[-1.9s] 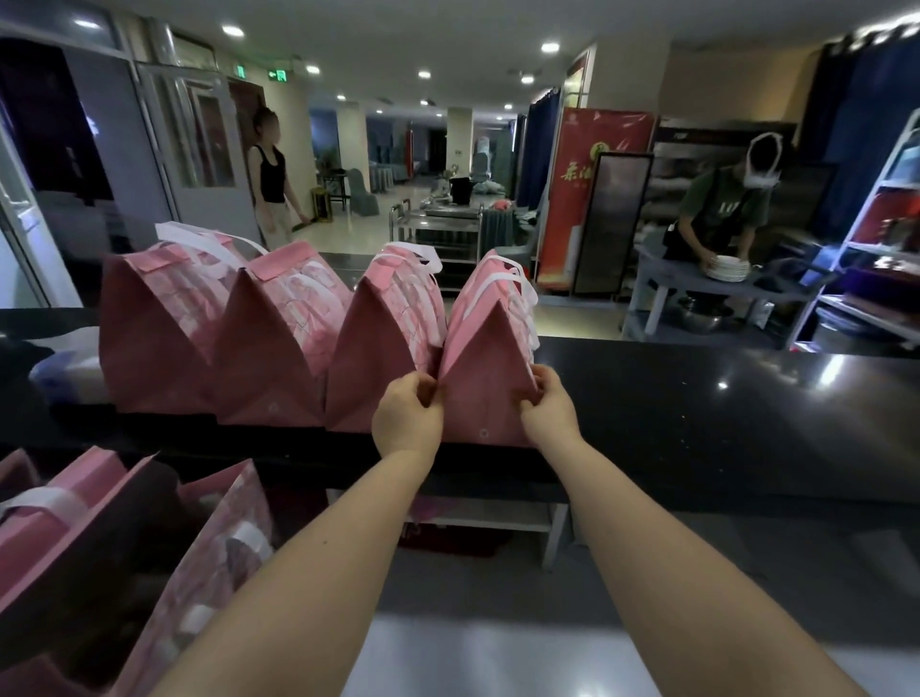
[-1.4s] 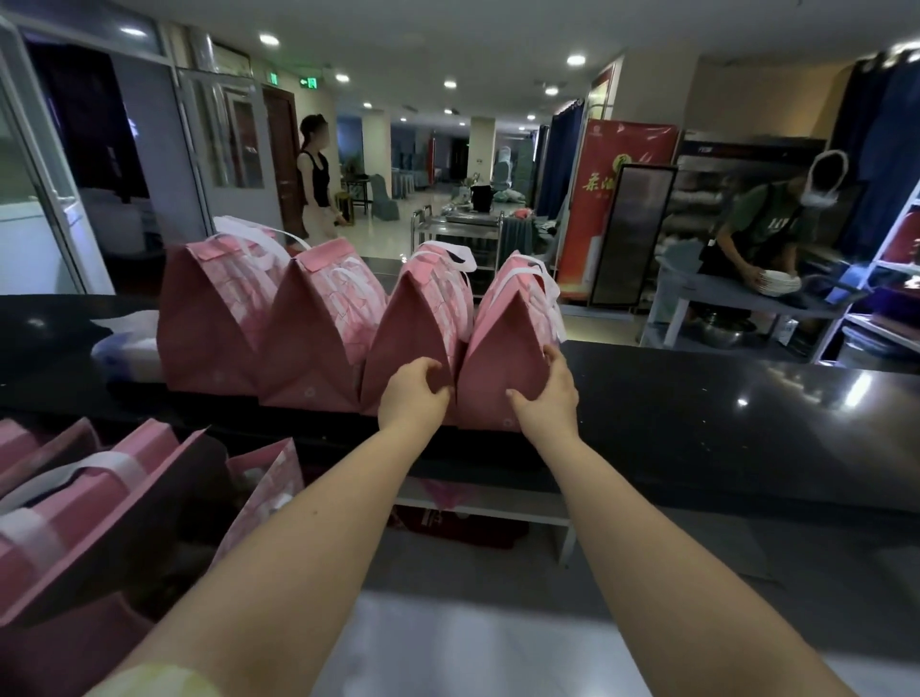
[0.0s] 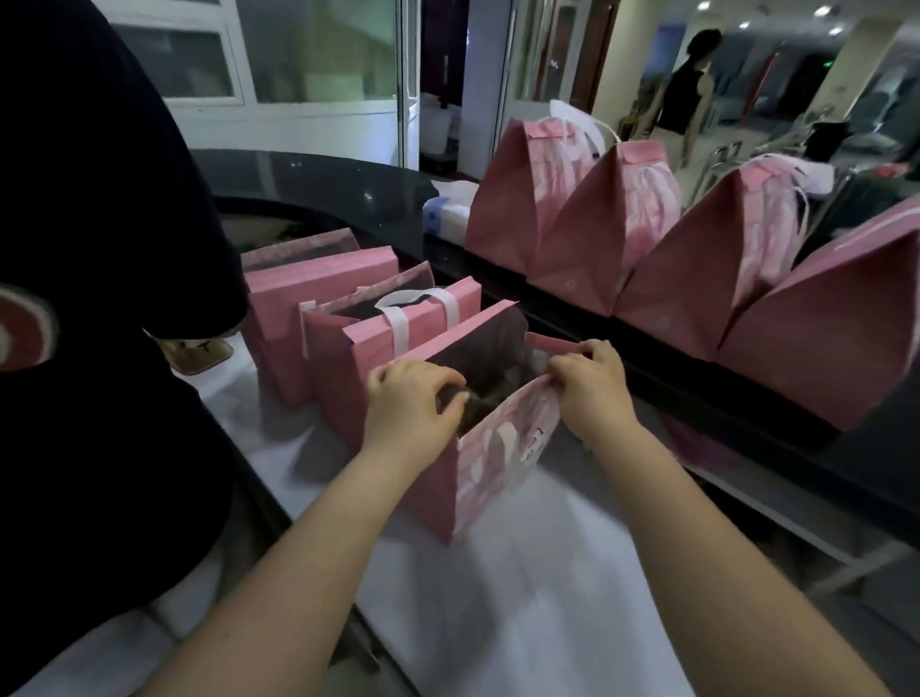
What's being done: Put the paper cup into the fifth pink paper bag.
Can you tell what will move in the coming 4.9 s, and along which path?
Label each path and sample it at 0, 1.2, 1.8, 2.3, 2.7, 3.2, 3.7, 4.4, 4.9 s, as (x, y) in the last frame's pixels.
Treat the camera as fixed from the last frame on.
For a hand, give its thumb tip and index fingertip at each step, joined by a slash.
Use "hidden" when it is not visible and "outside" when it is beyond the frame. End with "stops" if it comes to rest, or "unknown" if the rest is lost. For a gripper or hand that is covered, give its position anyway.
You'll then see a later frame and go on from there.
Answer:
pink paper bag with cat print: (486, 420) (605, 526) hidden hidden hidden hidden hidden hidden hidden
left hand: (461, 392)/(463, 382) (521, 468)/(524, 464) outside unknown
right hand: (563, 389)/(549, 387) (741, 564)/(745, 560) unknown

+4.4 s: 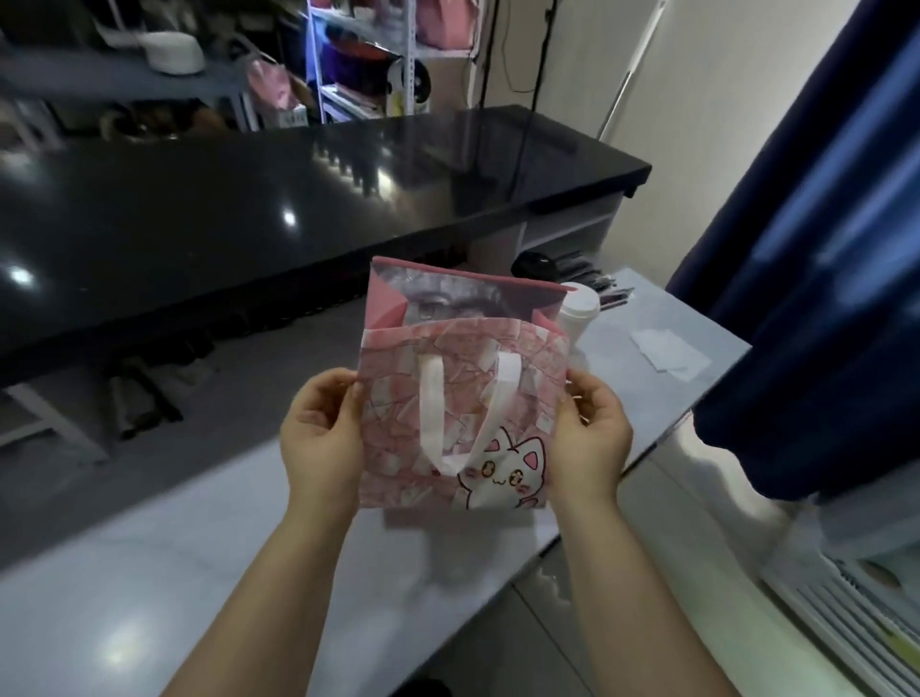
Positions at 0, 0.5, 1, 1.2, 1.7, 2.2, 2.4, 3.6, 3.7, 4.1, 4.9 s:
pink paper bag with cat print: (460, 395) (462, 331) (478, 349) (484, 341) (480, 342) (480, 342) (480, 342) (480, 342) (480, 342) (480, 342) (483, 361)
paper cup with white lid: (575, 313) (575, 313) (575, 313) (575, 313) (575, 313) (564, 314) (555, 307) (549, 215) (540, 205) (507, 204) hidden
left hand: (357, 384)/(360, 378) (403, 365)/(379, 353) (470, 419)/(413, 404) (462, 417)/(426, 389) (516, 473)/(486, 457) (611, 351)/(592, 327) (578, 309)/(561, 287) (545, 199)/(532, 172) (526, 215)/(512, 186) (447, 293)/(436, 274) (497, 404)/(434, 274)
right hand: (558, 384)/(561, 372) (525, 305)/(525, 300) (551, 321)/(524, 324) (540, 337)/(539, 318) (586, 408)/(575, 371) (601, 320)/(594, 286) (586, 304)/(571, 267) (594, 224)/(567, 181) (585, 218)/(560, 172) (559, 209)/(519, 144) (431, 365)/(403, 313)

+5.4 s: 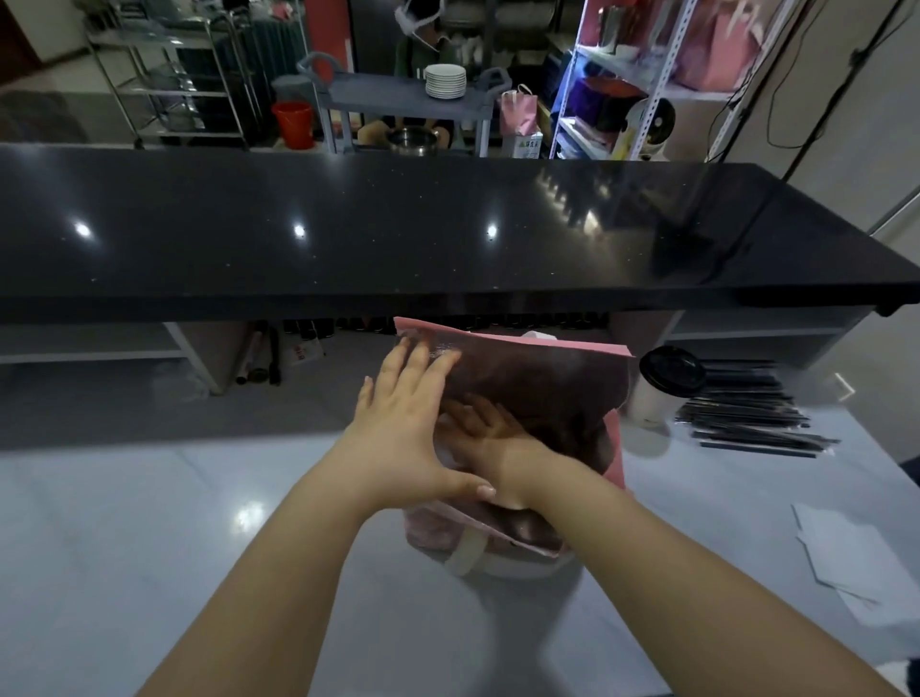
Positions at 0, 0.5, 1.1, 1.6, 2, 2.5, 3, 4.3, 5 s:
pink paper bag with cat print: (510, 453) (513, 466) (533, 426) (533, 426) (533, 426) (533, 426) (533, 426) (514, 469) (523, 461)
paper cup with black lid: (670, 390) (670, 390) (670, 390) (670, 390) (645, 372) (737, 343) (662, 287) (551, 421) (537, 458)
left hand: (492, 487)/(454, 342) (489, 444)/(460, 355) (671, 344)/(673, 314) (715, 363)/(708, 342) (678, 352)/(674, 328) (711, 303)/(718, 266) (570, 334)/(556, 302) (519, 491)/(507, 339) (531, 497)/(501, 340)
right hand: (451, 481)/(428, 416) (462, 459)/(432, 399) (733, 353)/(718, 321) (751, 372)/(744, 337) (640, 392)/(641, 349) (731, 361)/(731, 294) (644, 322)/(658, 214) (536, 416)/(527, 359) (522, 467)/(524, 399)

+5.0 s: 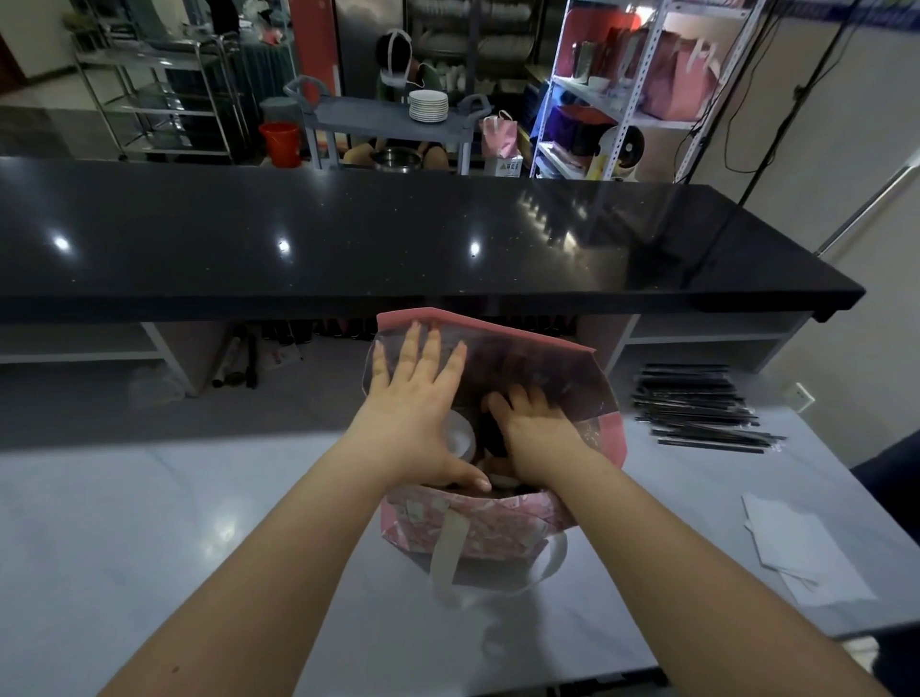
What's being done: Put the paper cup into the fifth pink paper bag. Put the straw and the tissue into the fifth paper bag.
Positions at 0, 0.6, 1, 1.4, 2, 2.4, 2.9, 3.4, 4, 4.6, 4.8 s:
paper cup with black lid: (499, 450) (491, 437) (502, 446) (514, 438) stops
small bunch of wrapped black straws: hidden hidden hidden hidden hidden hidden hidden hidden (714, 406) (682, 445) (687, 442)
left hand: (487, 479)/(460, 335) (496, 458)/(478, 317) (475, 387)/(459, 306) (548, 396)/(548, 361) (751, 521)/(752, 491) (723, 503)/(719, 469) (700, 453)/(692, 434) (690, 415)/(679, 402) (701, 402)/(703, 398) (715, 453)/(689, 412) (699, 463)/(684, 410)
right hand: (485, 458)/(488, 395) (475, 456)/(476, 403) (492, 458)/(477, 380) (593, 419)/(595, 380) (785, 573)/(791, 530) (776, 512)/(773, 475) (747, 459)/(735, 442) (710, 423)/(700, 404) (725, 410)/(715, 398) (703, 451)/(715, 456) (712, 454)/(723, 460)

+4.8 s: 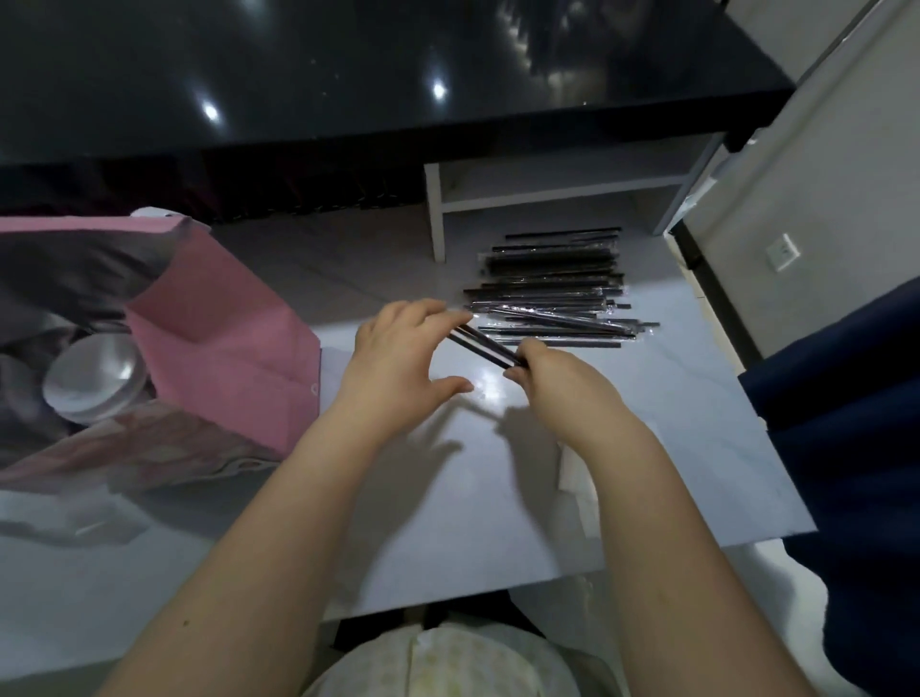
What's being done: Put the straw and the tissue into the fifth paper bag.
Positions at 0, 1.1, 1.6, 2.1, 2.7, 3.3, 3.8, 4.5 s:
pink paper bag with cat print: (155, 359) (155, 359) (246, 366) (290, 356) (186, 353) stops
small bunch of wrapped black straws: (489, 348) outside (28, 290) (61, 323) (52, 351) (42, 383) hidden hidden
white tissue: (579, 486) (579, 486) (579, 486) (579, 486) (579, 486) (579, 486) (579, 486) (616, 465)
left hand: (472, 381)/(466, 309) outside outside outside (37, 303)/(31, 196) (496, 356)/(518, 287) (565, 443)/(570, 411) (585, 456)/(572, 411)
right hand: (508, 364)/(525, 370) outside (55, 311)/(44, 322) (94, 312)/(84, 253) (112, 298)/(97, 255) (581, 369)/(577, 323) (640, 467)/(637, 439) (603, 446)/(622, 431)

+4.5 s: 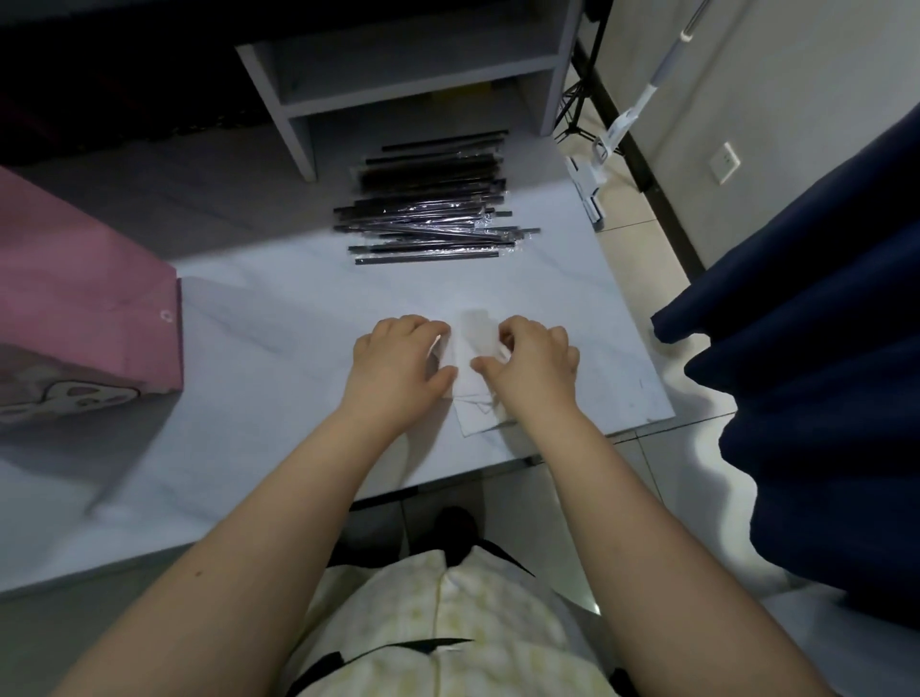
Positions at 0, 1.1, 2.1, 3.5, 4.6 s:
pink paper bag with cat print: (79, 309) (79, 309) (224, 288) (217, 289) (222, 264)
white tissue: (482, 371) (44, 145) outside hidden hidden
left hand: (451, 364)/(443, 322) (7, 145)/outside outside outside outside
right hand: (475, 355)/(495, 339) (170, 156)/(142, 137) outside outside outside

